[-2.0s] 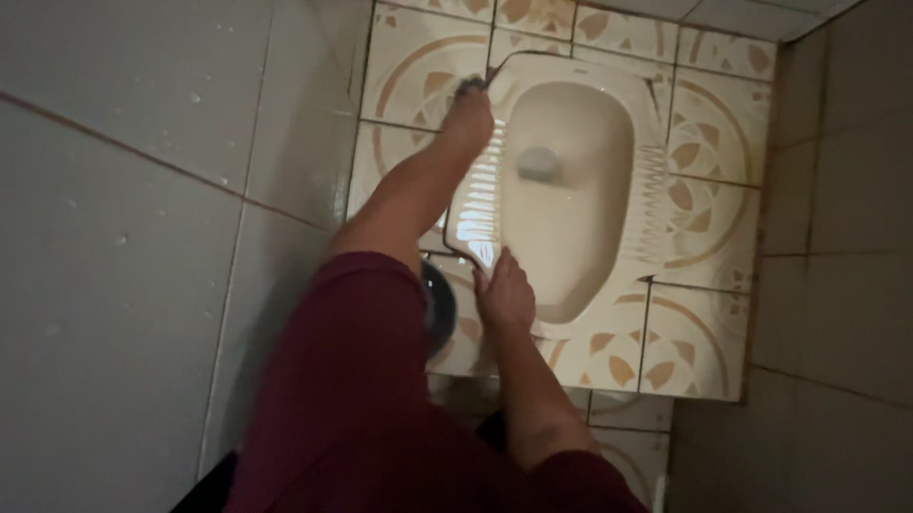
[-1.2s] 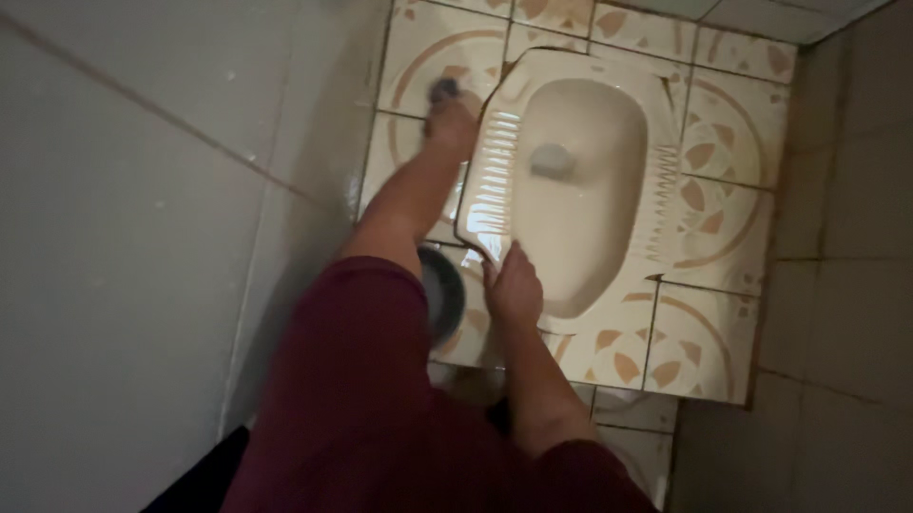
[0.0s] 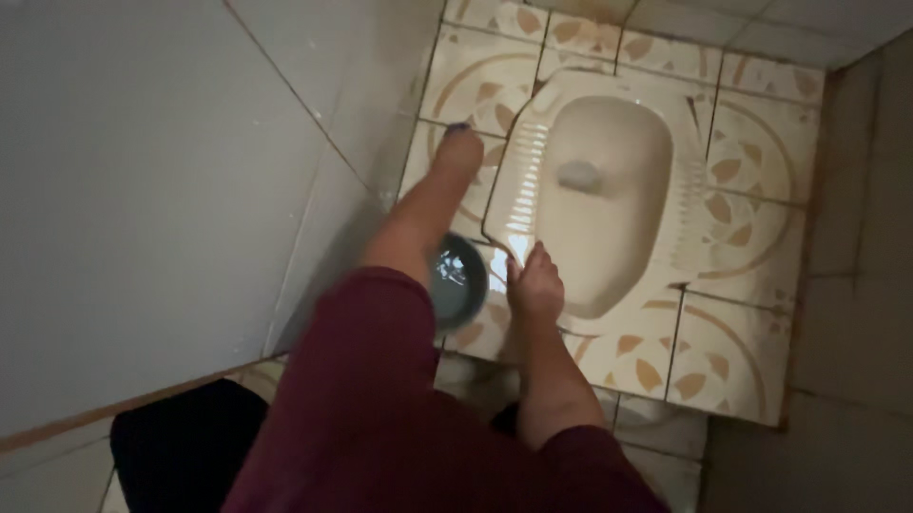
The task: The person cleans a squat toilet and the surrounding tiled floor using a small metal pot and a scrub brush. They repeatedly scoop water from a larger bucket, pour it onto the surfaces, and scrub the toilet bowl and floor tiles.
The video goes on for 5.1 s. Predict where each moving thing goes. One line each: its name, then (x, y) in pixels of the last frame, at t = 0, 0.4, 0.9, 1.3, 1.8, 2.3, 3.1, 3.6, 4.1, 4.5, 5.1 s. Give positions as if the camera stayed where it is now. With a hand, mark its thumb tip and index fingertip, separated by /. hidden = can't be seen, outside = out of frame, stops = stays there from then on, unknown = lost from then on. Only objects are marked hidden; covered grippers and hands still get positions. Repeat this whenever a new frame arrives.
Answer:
grey-green water dipper with handle: (454, 282) (454, 282) (454, 282) (454, 282) (454, 282) (454, 282) (452, 271) (453, 264) (450, 268) (446, 276) (453, 268)
small dark scrubber: (456, 131) (468, 172) (412, 155) (427, 173) (467, 193) (472, 193) (487, 165) (483, 187) (462, 167) (457, 158) (468, 193)
left hand: (474, 149)/(471, 147) (490, 175)/(486, 173) (453, 159)/(448, 158) (461, 170)/(457, 170) (514, 185)/(509, 187) (459, 232)/(463, 238) (458, 254)/(437, 211) (462, 230)/(468, 196) (457, 234)/(465, 199) (453, 254)/(454, 210) (434, 287)/(411, 268)
right hand: (510, 258)/(542, 240) (513, 257)/(546, 238) (511, 259)/(544, 241) (511, 261)/(543, 246) (513, 259)/(545, 240) (514, 259)/(546, 236) (485, 196)/(494, 162) (484, 223)/(485, 190) (477, 193)/(471, 164) (463, 195)/(460, 162) (474, 214)/(479, 183)

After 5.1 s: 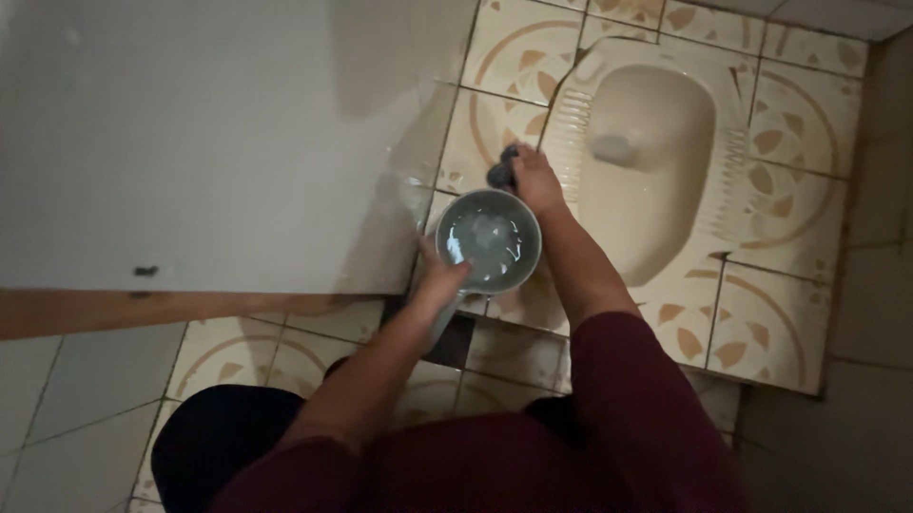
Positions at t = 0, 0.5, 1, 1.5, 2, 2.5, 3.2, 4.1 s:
grey-green water dipper with handle: (488, 242) (481, 248) (500, 229) (500, 214) (569, 257) (636, 261) (658, 251) (653, 231)
small dark scrubber: (504, 167) (506, 195) (522, 293) (571, 305) (677, 334) (692, 294) (710, 273) (711, 264)
left hand: (470, 261)/(444, 244) (467, 298)/(457, 307) (488, 282)/(481, 292) (496, 274)/(494, 282) (550, 313)/(545, 313) (605, 314)/(606, 300) (626, 297)/(619, 281) (630, 283)/(622, 281)
right hand: (507, 190)/(513, 158) (499, 222)/(499, 195) (517, 301)/(516, 277) (565, 327)/(567, 298) (657, 341)/(671, 320) (659, 308)/(684, 285) (697, 279)/(705, 267) (712, 265)/(711, 257)

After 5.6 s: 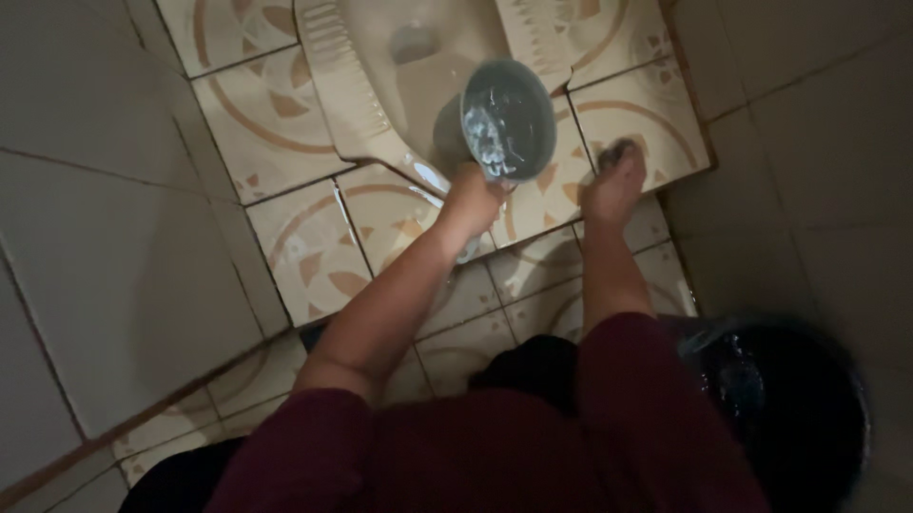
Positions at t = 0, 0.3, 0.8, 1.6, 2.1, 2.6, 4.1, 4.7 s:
grey-green water dipper with handle: (502, 123) (507, 122) (478, 120) (509, 120) (492, 119) (459, 125) (434, 124) (433, 141)
small dark scrubber: (612, 155) (585, 158) (540, 138) (589, 176) (568, 181) (593, 140) (506, 171) (484, 201)
left hand: (509, 180)/(499, 177) (503, 185)/(497, 181) (486, 186)/(471, 181) (506, 178)/(502, 178) (488, 184)/(483, 176) (459, 195)/(452, 196) (437, 201)/(428, 186) (436, 203)/(407, 179)
right hand: (615, 159)/(618, 143) (593, 152)/(591, 145) (543, 148)/(545, 127) (590, 177)/(585, 178) (573, 185)/(578, 157) (580, 153)/(604, 123) (503, 167)/(497, 149) (481, 201)/(481, 179)

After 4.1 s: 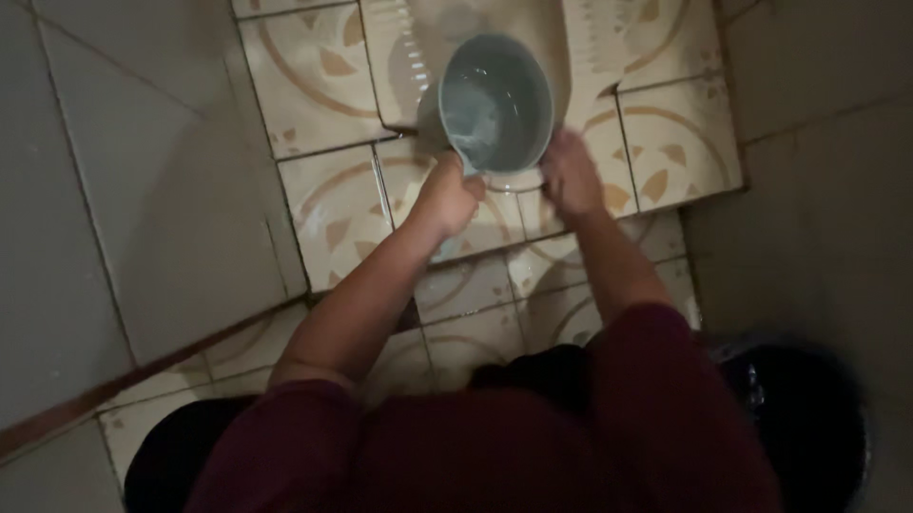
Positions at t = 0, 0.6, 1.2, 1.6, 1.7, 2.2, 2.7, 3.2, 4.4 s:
grey-green water dipper with handle: (494, 104) (489, 121) (489, 122) (506, 119) (510, 121) (556, 121) (524, 105) (548, 102) outside
small dark scrubber: (551, 164) (523, 192) (570, 158) (601, 137) (635, 164) (620, 138) (605, 112) (614, 104) (597, 180)
left hand: (485, 183)/(475, 166) (482, 185)/(455, 157) (478, 201)/(441, 163) (496, 190)/(486, 185) (502, 192)/(490, 188) (538, 188)/(530, 179) (511, 175)/(502, 171) (532, 163)/(521, 147) (540, 48)/(543, 50)
right hand: (549, 159)/(545, 140) (519, 191)/(524, 169) (496, 171)/(507, 152) (589, 142)/(608, 129) (614, 159)/(636, 144) (585, 167)/(599, 139) (597, 124)/(614, 97) (604, 118)/(624, 92) (581, 188)/(606, 165)

